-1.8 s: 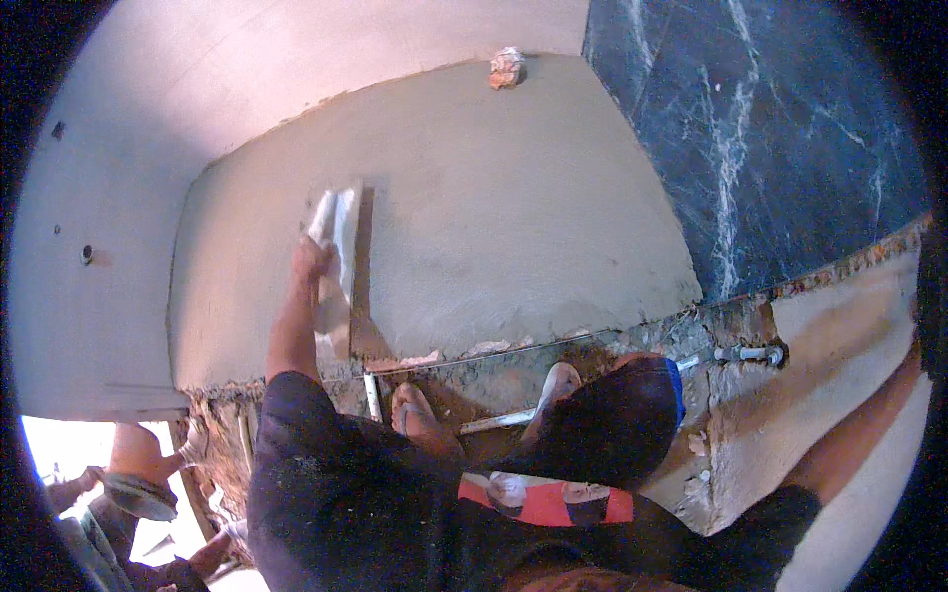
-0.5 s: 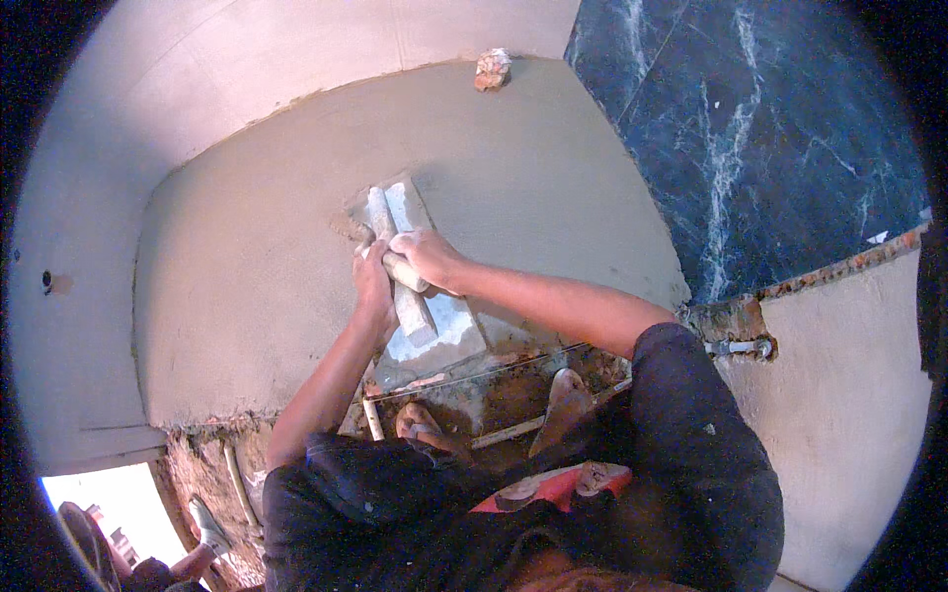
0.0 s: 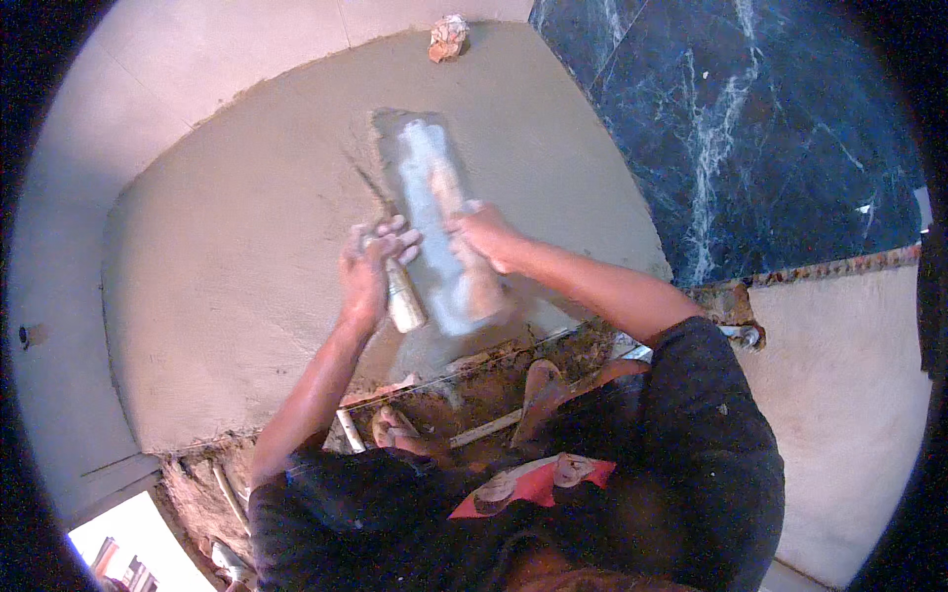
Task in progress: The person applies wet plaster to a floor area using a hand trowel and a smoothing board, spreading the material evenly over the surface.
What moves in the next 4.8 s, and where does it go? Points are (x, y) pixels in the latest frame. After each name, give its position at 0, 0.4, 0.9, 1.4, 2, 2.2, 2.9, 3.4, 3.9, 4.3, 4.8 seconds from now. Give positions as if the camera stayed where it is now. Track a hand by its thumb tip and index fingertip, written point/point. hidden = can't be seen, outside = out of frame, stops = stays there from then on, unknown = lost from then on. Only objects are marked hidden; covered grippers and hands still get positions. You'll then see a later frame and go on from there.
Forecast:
rectangular smoothing board with wooden handle: (440, 225) (600, 188) (571, 200) (378, 276) (269, 383) (294, 396) (322, 329) (295, 484) stops
pointed hand trowel with pale handle: (387, 237) (259, 321) (240, 433) (230, 431) (215, 405) (222, 403) (238, 392) (238, 349) (308, 299) (321, 318) (345, 283)
left hand: (387, 241)/(384, 224) (269, 328)/(265, 320) (245, 434)/(237, 430) (235, 432)/(233, 426) (221, 407)/(221, 401) (232, 403)/(233, 399) (251, 388)/(253, 391) (252, 339)/(267, 341) (316, 482)/(314, 464) (390, 509)/(389, 493) (395, 497)/(399, 492)
right hand: (452, 223)/(448, 224) (607, 190)/(617, 184) (578, 208)/(580, 201) (393, 265)/(400, 249) (286, 375)/(280, 345) (321, 377)/(309, 346) (351, 289)/(342, 271) (272, 361)/(274, 358) (368, 301)/(359, 294) (379, 313)/(353, 291) (405, 293)/(390, 270)

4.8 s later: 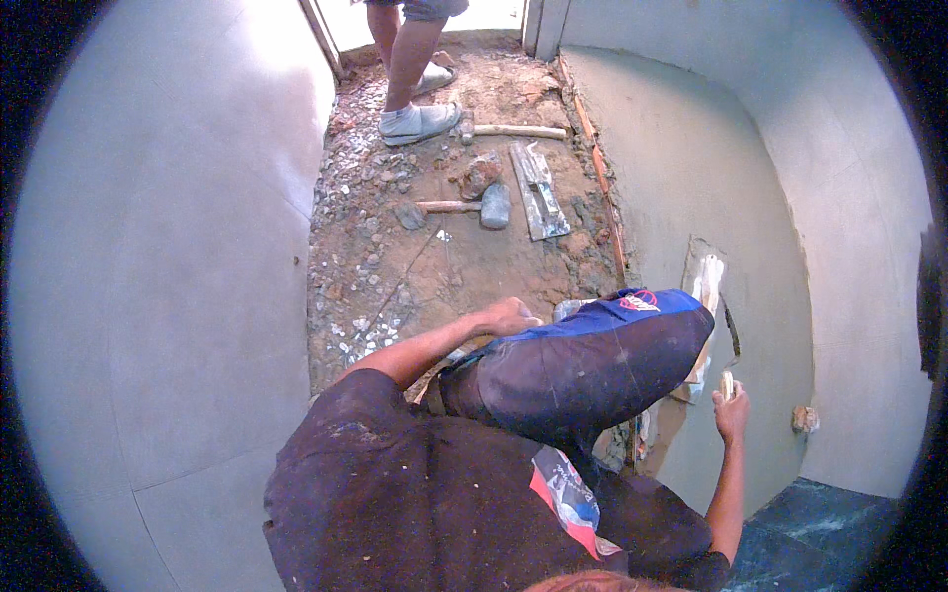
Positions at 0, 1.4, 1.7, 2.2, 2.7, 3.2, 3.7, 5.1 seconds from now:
pointed hand trowel with pale handle: (732, 352) (737, 388) (738, 391) (736, 390) (736, 389) (730, 380) (734, 381) (749, 304)
bunch of thin metal rods: (398, 287) (403, 279) (388, 271) (442, 227) (435, 248) (402, 258) (396, 267) (684, 223)
left hand: (533, 325)/(528, 327) (393, 297)/(386, 295) (393, 280)/(383, 277) (451, 255)/(442, 255) (442, 254)/(441, 260) (390, 264)/(381, 267) (389, 273)/(385, 281) (675, 233)/(672, 237)
right hand: (717, 395)/(729, 386) (728, 416)/(741, 408) (725, 419)/(738, 411) (728, 420)/(739, 413) (726, 425)/(739, 416) (723, 423)/(736, 413) (726, 420)/(739, 411) (721, 342)/(724, 339)

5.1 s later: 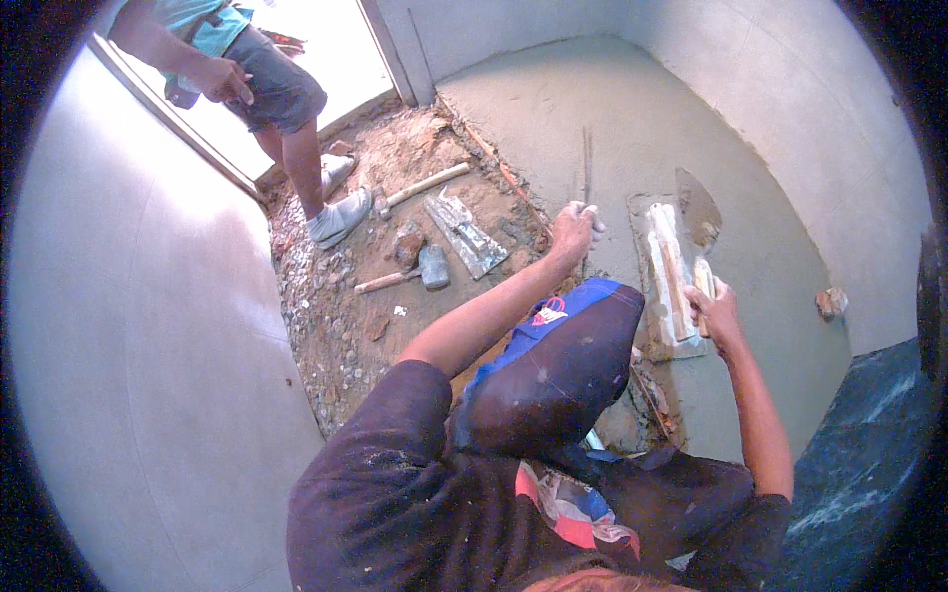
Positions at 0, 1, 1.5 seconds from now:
pointed hand trowel with pale handle: (701, 237) (741, 229) (800, 278)
bunch of thin metal rods: (585, 200) (711, 231) (780, 306)
left hand: (593, 210)/(593, 215) (683, 262)/(677, 266) (660, 273)/(644, 277)
right hand: (688, 290)/(693, 284) (727, 274)/(740, 266) (787, 333)/(800, 327)

